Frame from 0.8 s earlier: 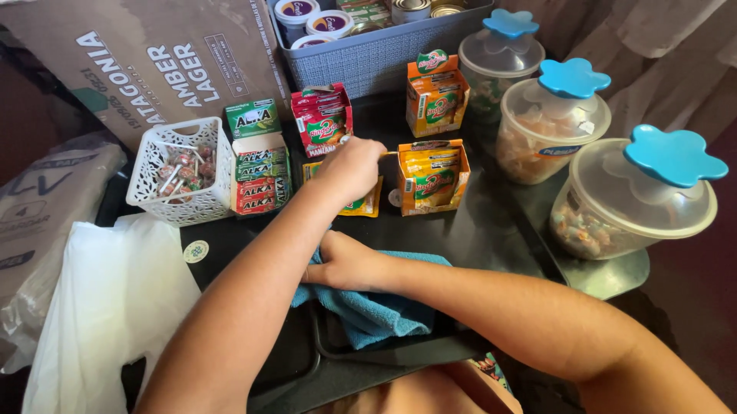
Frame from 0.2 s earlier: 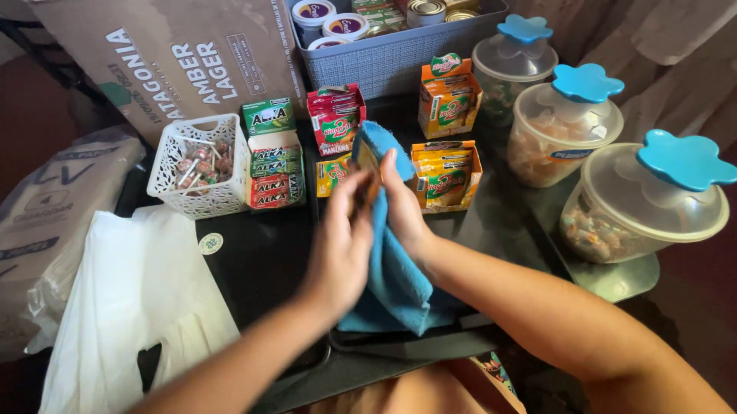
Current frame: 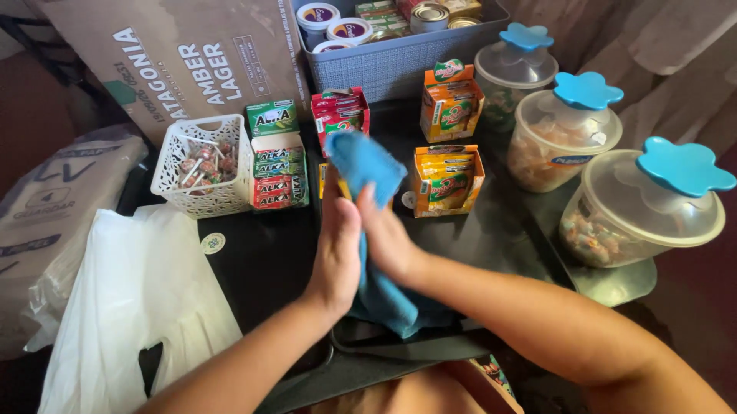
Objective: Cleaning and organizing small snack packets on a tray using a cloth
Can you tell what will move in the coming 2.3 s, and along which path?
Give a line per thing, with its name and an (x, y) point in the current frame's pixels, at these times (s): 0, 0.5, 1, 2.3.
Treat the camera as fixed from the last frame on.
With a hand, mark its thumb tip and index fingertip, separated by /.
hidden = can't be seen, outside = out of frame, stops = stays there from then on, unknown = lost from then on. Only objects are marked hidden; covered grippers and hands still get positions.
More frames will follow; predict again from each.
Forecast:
blue cloth: (374, 236) (366, 233) (377, 226) (398, 235)
yellow-orange snack packet: (343, 187) (334, 196) (323, 195) (366, 216)
left hand: (352, 197)/(339, 162) (345, 207)/(360, 179) (318, 185)/(300, 169) (372, 245)/(380, 194)
right hand: (363, 174)/(343, 180) (358, 199)/(331, 185) (372, 179)/(368, 163) (378, 168)/(367, 172)

